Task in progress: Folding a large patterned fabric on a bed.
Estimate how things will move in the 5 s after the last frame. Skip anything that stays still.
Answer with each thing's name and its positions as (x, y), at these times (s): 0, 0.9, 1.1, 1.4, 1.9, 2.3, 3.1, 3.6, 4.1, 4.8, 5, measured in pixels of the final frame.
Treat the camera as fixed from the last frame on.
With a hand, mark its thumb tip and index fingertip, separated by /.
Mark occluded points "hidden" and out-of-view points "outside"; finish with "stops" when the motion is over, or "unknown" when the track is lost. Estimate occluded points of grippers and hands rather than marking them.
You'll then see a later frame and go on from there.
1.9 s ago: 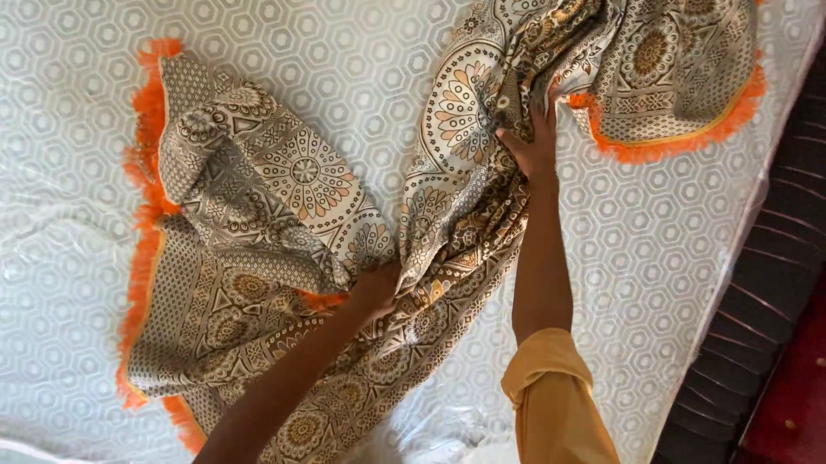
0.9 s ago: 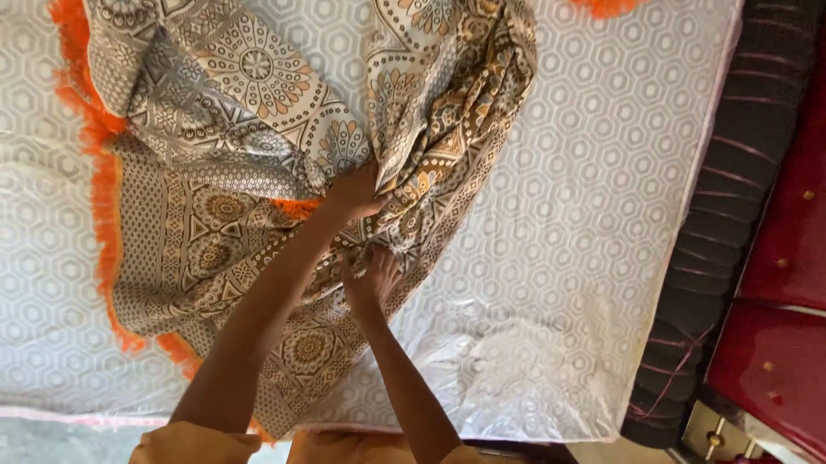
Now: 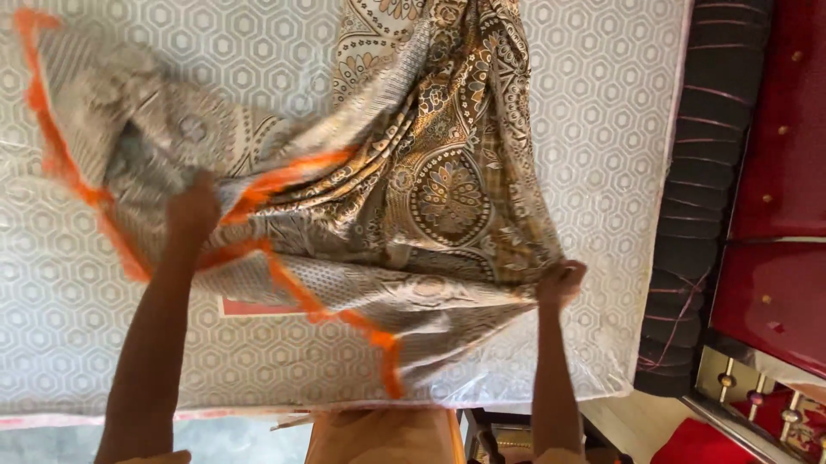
brown patterned bedspread with orange fringe: (387, 168) (387, 156) (380, 148) (368, 149) (362, 164) (365, 182) (341, 203) (337, 191) (339, 190) (346, 216) (346, 239)
left hand: (208, 199)/(203, 191) (144, 238)/(121, 228) (231, 250)/(219, 225) (352, 289)/(355, 267) (376, 307)/(386, 294) (351, 329)/(358, 317) (463, 315)/(463, 295) (438, 282)/(429, 268) (439, 296)/(429, 276) (428, 298)/(427, 296) (427, 295)/(429, 282)
right hand: (563, 262)/(566, 263) (628, 282)/(626, 280) (617, 285)/(599, 280) (574, 287)/(566, 282) (559, 285)/(555, 286) (617, 276)/(608, 269) (475, 335)/(486, 297) (469, 330)/(463, 314) (477, 337)/(478, 336) (443, 377)/(458, 354) (441, 390)/(456, 362)

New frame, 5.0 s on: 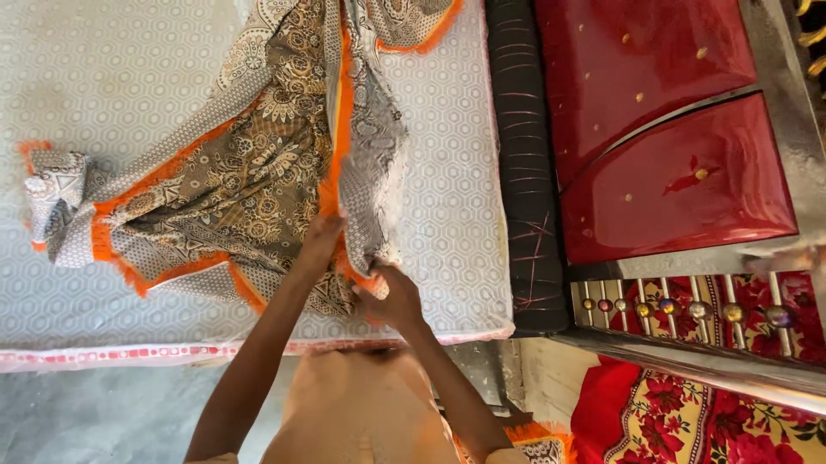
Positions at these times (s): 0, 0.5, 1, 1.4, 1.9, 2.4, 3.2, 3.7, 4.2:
brown patterned bedspread with orange fringe: (284, 157) (272, 159) (282, 153) (312, 157) (345, 176) (338, 195) (331, 196) (358, 181) (356, 154)
left hand: (346, 215)/(351, 213) (389, 221)/(387, 211) (398, 277)/(413, 249) (362, 314)/(375, 294) (411, 357)/(413, 352) (401, 350)/(403, 334) (312, 321)/(313, 305) (259, 283)/(257, 263) (226, 246)/(191, 227)
right hand: (357, 293)/(372, 276) (366, 305)/(377, 282) (497, 290)/(491, 284) (580, 305)/(575, 298) (595, 307)/(612, 297) (487, 344)/(501, 331) (409, 333)/(428, 315) (376, 314)/(397, 292) (316, 285)/(328, 272)

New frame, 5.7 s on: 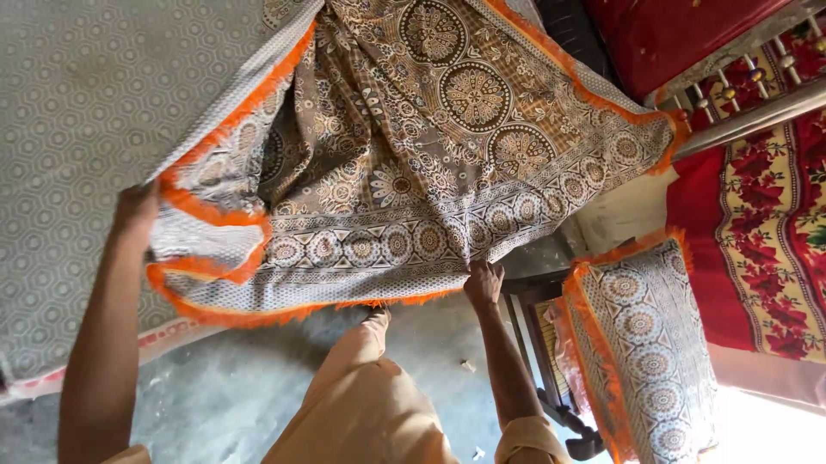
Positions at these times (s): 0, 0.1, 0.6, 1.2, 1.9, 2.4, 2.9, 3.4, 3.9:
brown patterned bedspread with orange fringe: (394, 142) (390, 135) (380, 111) (360, 78) (291, 65) (274, 65) (262, 51) (258, 38) (272, 47)
left hand: (159, 177)/(164, 196) (177, 167)/(185, 181) (226, 144)/(233, 167) (212, 115)/(215, 141) (60, 63)/(75, 89) outside outside outside outside
right hand: (471, 274)/(467, 265) (455, 274)/(452, 264) (321, 240)/(332, 220) (215, 181)/(234, 159) (78, 179)/(102, 171) (4, 224)/(15, 204) outside/(6, 227) outside outside

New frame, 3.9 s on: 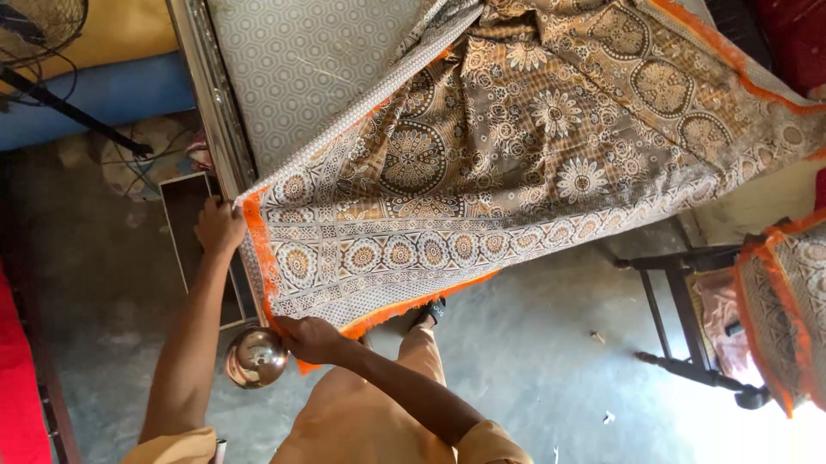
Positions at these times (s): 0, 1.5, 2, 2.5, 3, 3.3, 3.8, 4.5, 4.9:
brown patterned bedspread with orange fringe: (516, 129) (532, 132) (542, 128) (565, 123) (576, 127) (568, 125) (564, 115) (553, 113) (555, 115)
left hand: (240, 206)/(230, 208) (291, 226)/(276, 197) (299, 247)/(287, 217) (369, 222)/(350, 193) (428, 209)/(415, 181) (433, 200)/(421, 172) (439, 181)/(428, 153) (449, 156)/(444, 130) (458, 146)/(458, 127)
right hand: (281, 339)/(272, 320) (371, 272)/(390, 244) (413, 248)/(432, 223) (461, 230)/(479, 207) (488, 218)/(506, 197) (494, 212)/(511, 193) (490, 193)/(508, 175) (480, 175)/(495, 153) (479, 156)/(493, 136)

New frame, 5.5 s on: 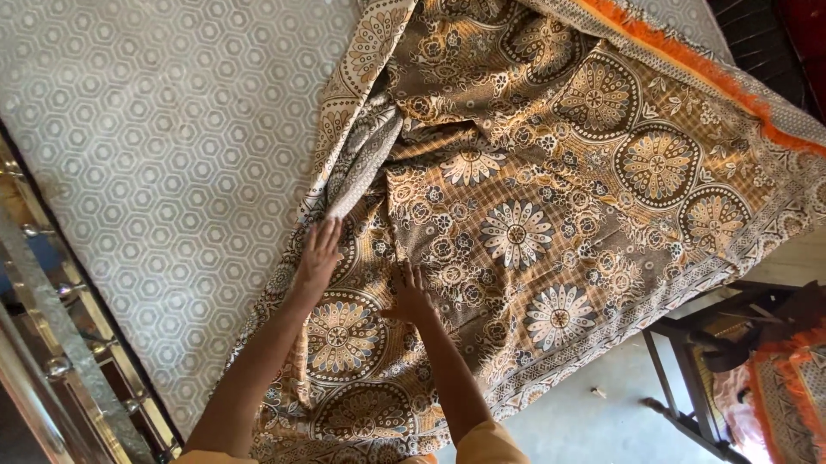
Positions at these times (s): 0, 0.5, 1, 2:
brown patterned bedspread with orange fringe: (480, 226) (479, 227) (477, 224) (436, 255)
left hand: (316, 257)/(334, 240) (292, 228)/(296, 212) (236, 198)/(220, 196) (43, 310)/(34, 308)
right hand: (375, 315)/(395, 263) (373, 320)/(396, 267) (379, 314)/(402, 266) (345, 294)/(354, 254)

